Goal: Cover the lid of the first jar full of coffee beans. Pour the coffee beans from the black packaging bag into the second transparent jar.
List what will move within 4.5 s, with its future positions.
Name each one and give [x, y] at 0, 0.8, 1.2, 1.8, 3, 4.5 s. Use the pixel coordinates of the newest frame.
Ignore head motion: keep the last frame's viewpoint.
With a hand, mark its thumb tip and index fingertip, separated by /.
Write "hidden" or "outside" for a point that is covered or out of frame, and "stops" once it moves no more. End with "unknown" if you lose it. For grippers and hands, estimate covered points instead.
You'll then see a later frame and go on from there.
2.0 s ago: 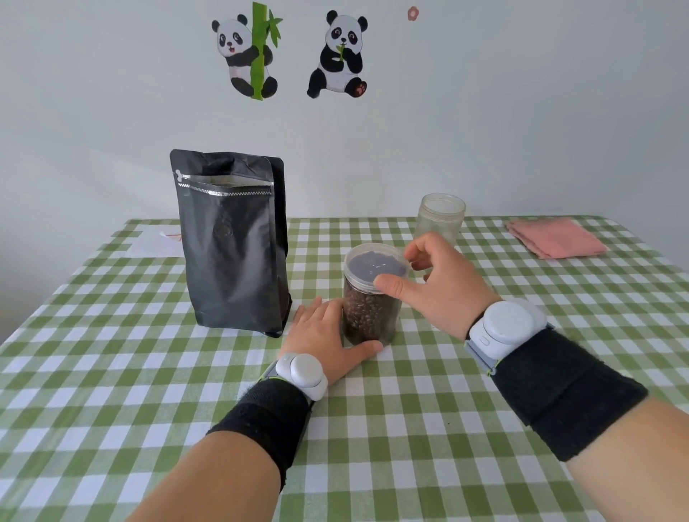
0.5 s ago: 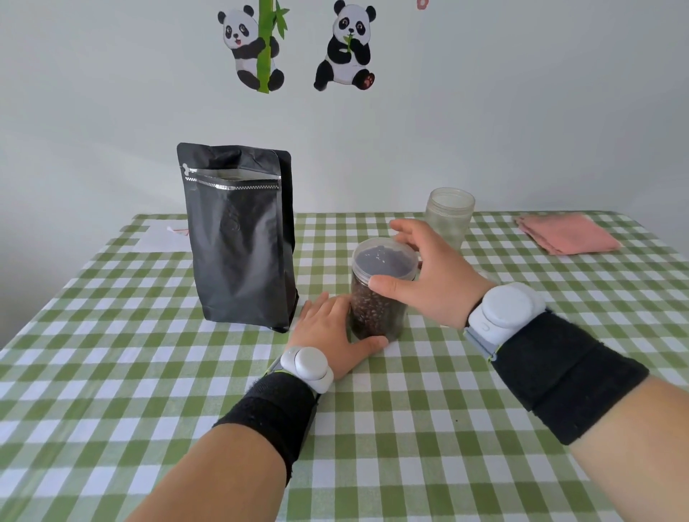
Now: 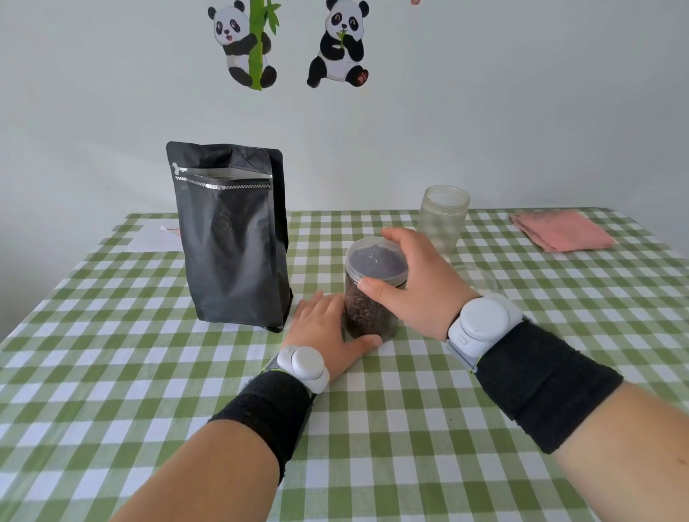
clear jar full of coffee beans: [371, 300] [376, 298] [371, 265] [359, 235] [354, 250] [354, 250]
clear round jar lid: [377, 260] [380, 259] [372, 228] [360, 200] [353, 199] [353, 199]
open transparent jar: [442, 219] [442, 219] [442, 219] [442, 219] [444, 223] [387, 316]
left hand: [380, 334]/[350, 298] [367, 295]/[349, 253] [362, 257]/[344, 224] [354, 225]/[337, 199] [443, 223]/[417, 204] [215, 187]/[226, 193]
right hand: [361, 279]/[383, 226] [390, 295]/[404, 245] [386, 259]/[396, 221] [374, 230]/[386, 196] [476, 212]/[468, 196] [342, 190]/[334, 166]

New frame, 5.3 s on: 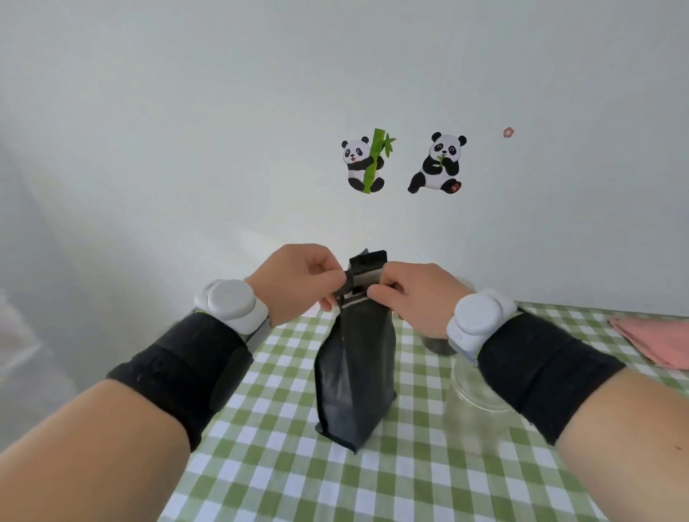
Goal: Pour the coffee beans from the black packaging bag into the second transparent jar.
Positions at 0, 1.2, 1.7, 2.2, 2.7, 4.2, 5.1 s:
black coffee bean bag: [357, 357] [384, 362] [385, 366] [383, 350] [388, 358] [393, 364] [391, 351]
left hand: [340, 278]/[340, 288] [342, 272]/[348, 287] [340, 273]/[348, 288] [351, 260]/[355, 267] [369, 291]/[372, 275] [391, 361]/[370, 342] [386, 401]/[361, 364]
right hand: [371, 286]/[389, 297] [417, 296]/[429, 309] [394, 305]/[421, 316] [408, 291]/[415, 299] [413, 302]/[407, 305] [372, 285]/[375, 282] [381, 273]/[410, 284]

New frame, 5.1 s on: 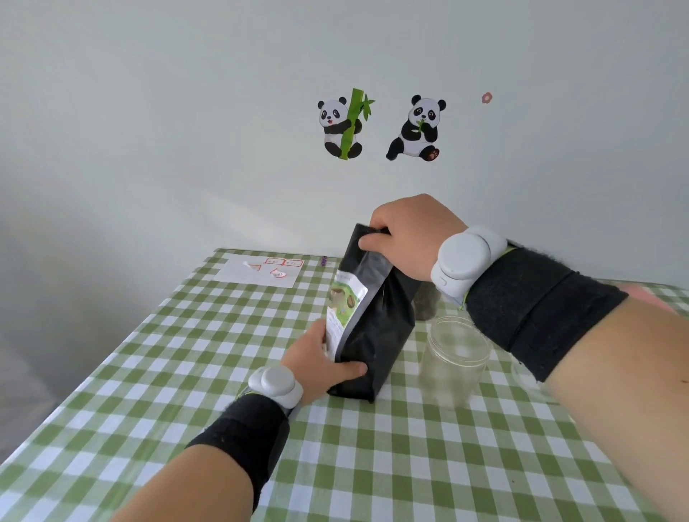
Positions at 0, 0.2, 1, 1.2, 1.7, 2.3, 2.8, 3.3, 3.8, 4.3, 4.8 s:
black coffee bean bag: [369, 316] [358, 314] [374, 306] [369, 294] [383, 276] [397, 270] [407, 266] [409, 266] [410, 264] stops
left hand: [365, 364]/[340, 330] [343, 355]/[320, 322] [335, 337]/[325, 305] [322, 314]/[317, 282] [331, 271]/[330, 244] [336, 251]/[345, 222] [341, 243]/[356, 214] [344, 242]/[359, 215] [343, 239]/[359, 209] [340, 236]/[363, 204] [343, 233]/[367, 204]
right hand: [361, 235]/[391, 245] [366, 241]/[399, 247] [416, 245]/[450, 253] [432, 251]/[458, 261] [462, 268]/[471, 275] [479, 282]/[484, 290] [481, 290]/[488, 297] [482, 290]/[492, 299] [483, 292]/[492, 300] [485, 297]/[501, 311] [486, 298]/[500, 312]

